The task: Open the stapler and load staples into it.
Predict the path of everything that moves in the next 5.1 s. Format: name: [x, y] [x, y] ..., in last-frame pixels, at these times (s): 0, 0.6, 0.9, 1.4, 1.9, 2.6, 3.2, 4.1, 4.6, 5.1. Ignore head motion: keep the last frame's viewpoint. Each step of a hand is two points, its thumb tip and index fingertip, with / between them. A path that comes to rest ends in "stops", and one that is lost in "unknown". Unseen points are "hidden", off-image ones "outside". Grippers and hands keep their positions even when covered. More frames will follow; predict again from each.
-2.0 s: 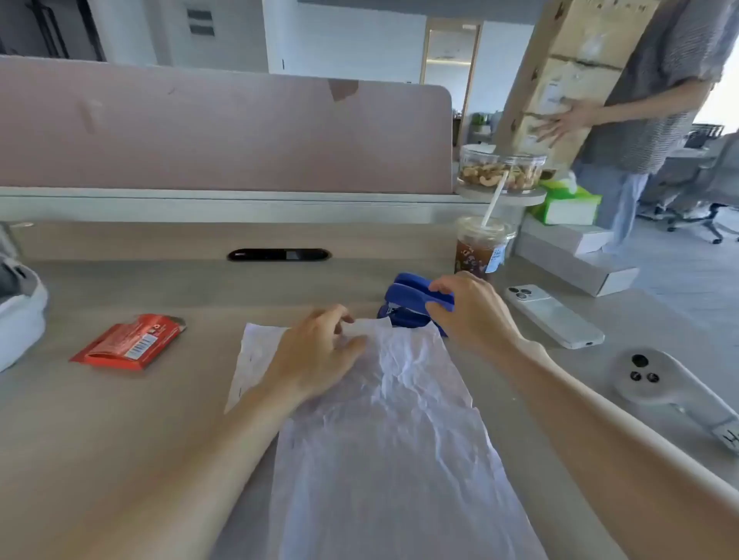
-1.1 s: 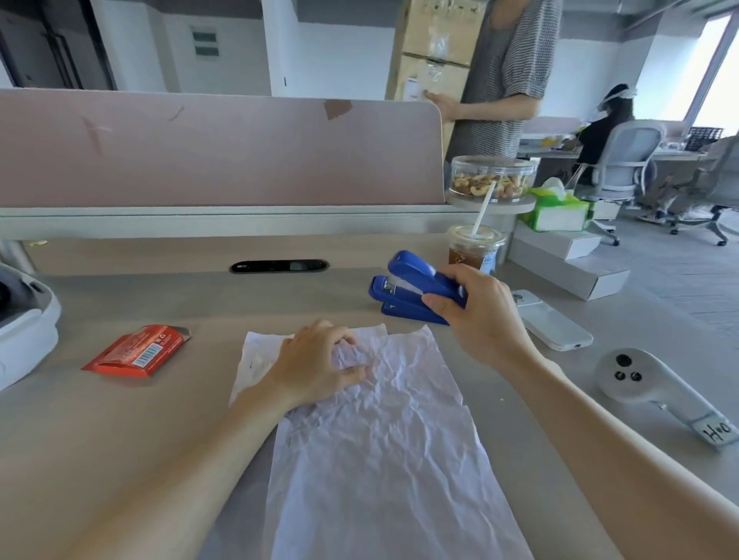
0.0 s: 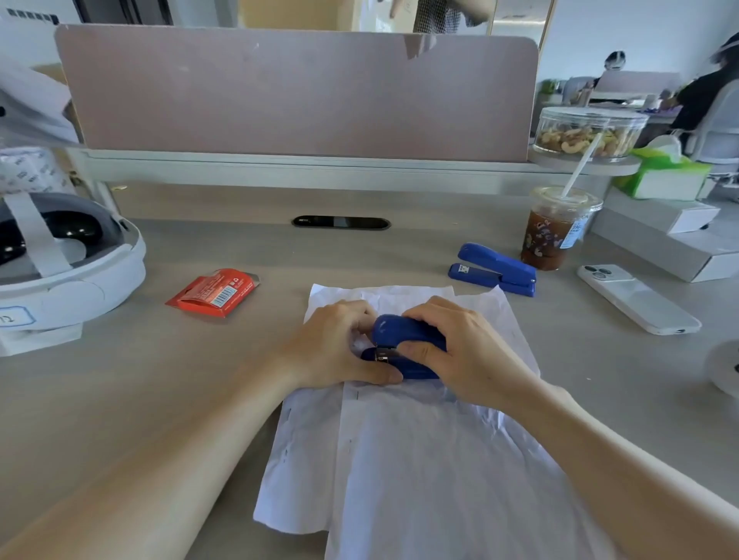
blue stapler: [413, 346] [441, 361] [449, 360] [451, 357] [415, 364] stops
red staple box: [215, 292] [215, 292] [215, 292] [215, 292] [238, 280] [281, 277] [356, 299] [358, 306] [357, 308] [318, 293]
strip of metal staples: hidden hidden hidden hidden hidden hidden hidden [395, 309] [390, 301] [414, 295]
left hand: [401, 372]/[387, 342] [403, 375]/[383, 354] [395, 373]/[375, 355] [391, 370]/[372, 350] [266, 279]/[237, 267] [298, 292]/[279, 249] [376, 327]/[369, 270] [376, 335]/[374, 274] [381, 335]/[375, 276] [335, 314]/[328, 266]
right hand: [400, 338]/[397, 327] [471, 305]/[465, 294] [517, 334]/[524, 318] [507, 360]/[499, 341] [416, 326]/[405, 328] [406, 333]/[395, 332] [392, 311]/[388, 306] [393, 316]/[393, 312] [395, 298]/[396, 299] [427, 302]/[426, 289]

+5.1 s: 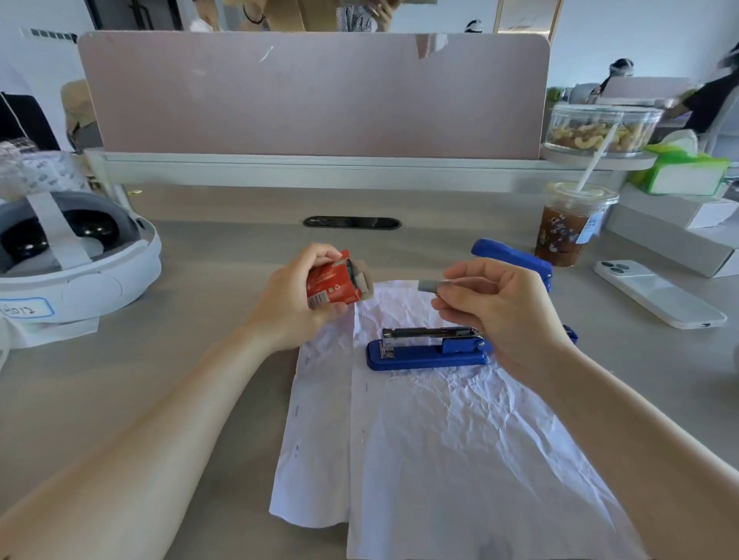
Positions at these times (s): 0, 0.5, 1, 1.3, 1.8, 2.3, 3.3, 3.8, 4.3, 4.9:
blue stapler: [439, 350] [439, 350] [439, 350] [439, 350] [432, 354] [430, 354] [444, 348] [448, 346] [435, 345] [417, 341]
red staple box: [334, 283] [328, 286] [306, 296] stops
strip of metal staples: [431, 285] [433, 295] [420, 311] [414, 315] [411, 329] [407, 331] hidden hidden hidden hidden
left hand: [349, 307]/[342, 260] [361, 282]/[361, 275] [411, 313]/[409, 296] [412, 318]/[409, 298] [401, 364]/[399, 332] [401, 364]/[402, 335] [399, 362]/[392, 345] [397, 359]/[387, 345] [399, 357]/[391, 342] [393, 310]/[397, 303]
right hand: [444, 292]/[443, 279] [445, 308]/[437, 294] [427, 321]/[418, 310] [424, 319]/[415, 308] [432, 326]/[419, 325] [431, 327]/[416, 328] [491, 358]/[485, 333] [550, 336]/[540, 318] [447, 292]/[429, 266] [417, 319]/[395, 300]

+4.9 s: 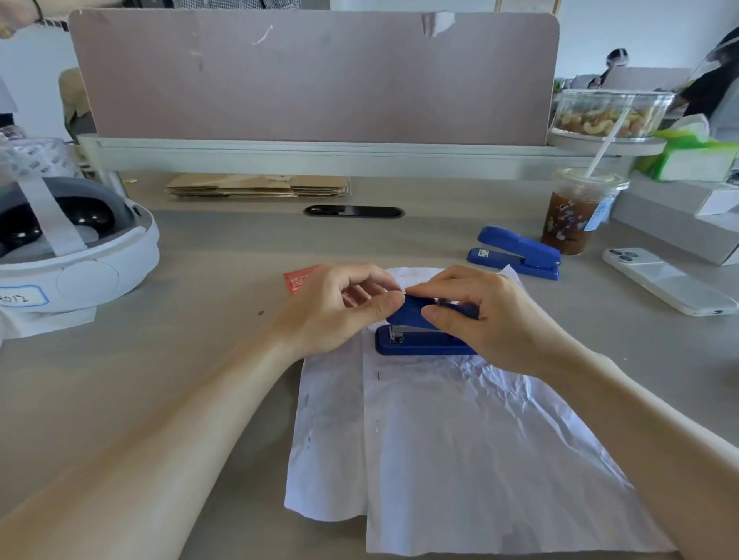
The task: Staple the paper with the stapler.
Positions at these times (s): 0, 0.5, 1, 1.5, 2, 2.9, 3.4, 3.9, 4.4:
blue stapler: [430, 327] [429, 330] [434, 326] [520, 302] [516, 311] [518, 304] [516, 303] [508, 315] [510, 320]
wrinkled white paper sheet: [483, 404] [483, 404] [483, 404] [452, 384] [445, 387] [463, 384] [395, 318] [320, 316] [367, 359]
left hand: [403, 296]/[406, 289] [403, 308]/[403, 305] [398, 323]/[396, 308] [385, 352]/[371, 276] [386, 314]/[352, 269] [434, 306]/[394, 286] [303, 257]/[292, 271] [209, 265]/[211, 282] [380, 309]/[368, 282]
right hand: [427, 306]/[403, 286] [422, 314]/[406, 297] [432, 324]/[419, 300] [519, 297]/[508, 270] [506, 317]/[503, 291] [513, 311]/[524, 300] [509, 310]/[522, 301] [499, 322]/[506, 312] [499, 329]/[513, 321]

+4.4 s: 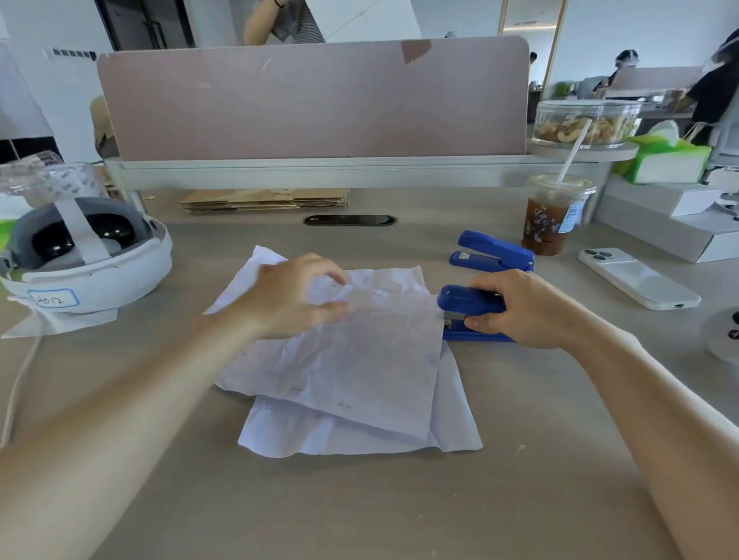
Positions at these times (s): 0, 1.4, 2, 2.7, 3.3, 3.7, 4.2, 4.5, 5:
blue stapler: [473, 314] [465, 320] [451, 328] [449, 331] [445, 325] [464, 317] stops
wrinkled white paper sheet: [335, 344] [311, 336] [308, 333] [309, 332] [309, 332] [302, 346] [324, 376] [336, 360] [358, 360]
left hand: [356, 305]/[349, 283] [423, 344]/[417, 301] [423, 344]/[411, 297] [424, 346]/[411, 298] [422, 345]/[408, 297] [418, 348]/[403, 288] [403, 308]/[381, 301] [388, 264]/[364, 276] [416, 286]/[421, 277]
right hand: [465, 323]/[475, 315] [447, 283]/[447, 297] [427, 297]/[436, 307] [438, 301]/[440, 307] [436, 284]/[443, 305] [467, 274]/[479, 304] [455, 262]/[466, 293] [416, 282]/[421, 302] [429, 283]/[422, 288]

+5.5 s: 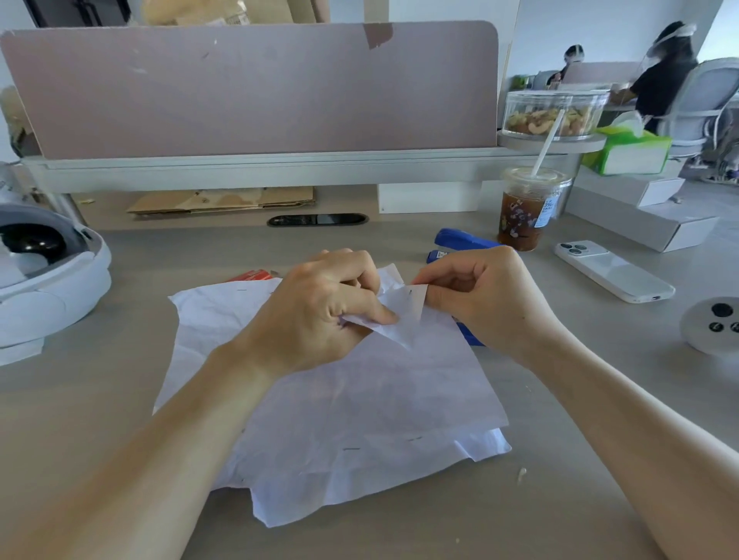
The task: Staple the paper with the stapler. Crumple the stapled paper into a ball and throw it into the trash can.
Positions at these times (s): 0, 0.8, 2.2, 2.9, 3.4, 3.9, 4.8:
wrinkled white paper sheet: [341, 387] [342, 385] [411, 301] [446, 326] outside hidden hidden
left hand: [378, 301]/[393, 313] [377, 263]/[371, 286] [352, 287]/[359, 277] [395, 320]/[381, 241] [563, 279]/[577, 235] unknown
right hand: [419, 289]/[412, 286] [412, 293]/[417, 297] [455, 280]/[455, 278] [502, 281]/[477, 269] outside/[712, 248] unknown

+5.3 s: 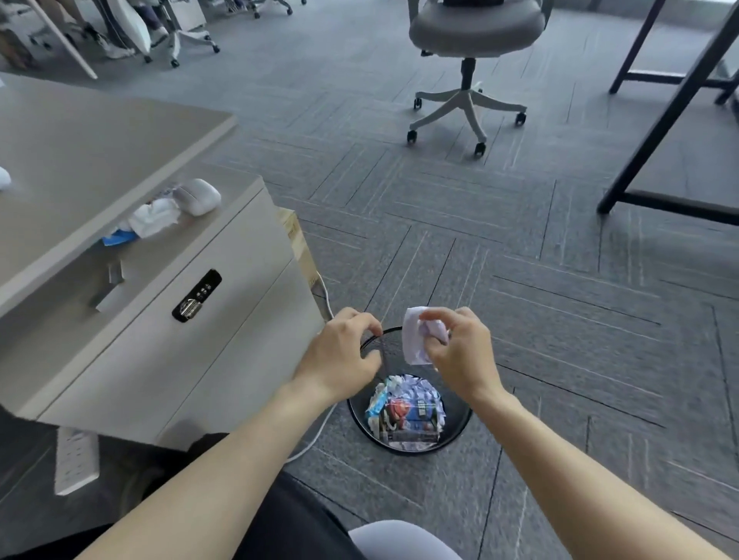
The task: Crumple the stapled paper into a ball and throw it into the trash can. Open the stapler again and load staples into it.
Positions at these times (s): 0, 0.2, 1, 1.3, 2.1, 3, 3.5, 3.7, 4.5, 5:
wrinkled white paper sheet: [423, 334] [407, 354] [330, 485] hidden hidden hidden hidden hidden hidden hidden
left hand: [377, 350]/[382, 333] [369, 350]/[376, 341] [113, 226]/[119, 230] outside outside outside outside outside outside outside
right hand: [429, 331]/[417, 315] [423, 369]/[413, 339] [198, 211]/[186, 215] outside outside outside outside outside outside outside

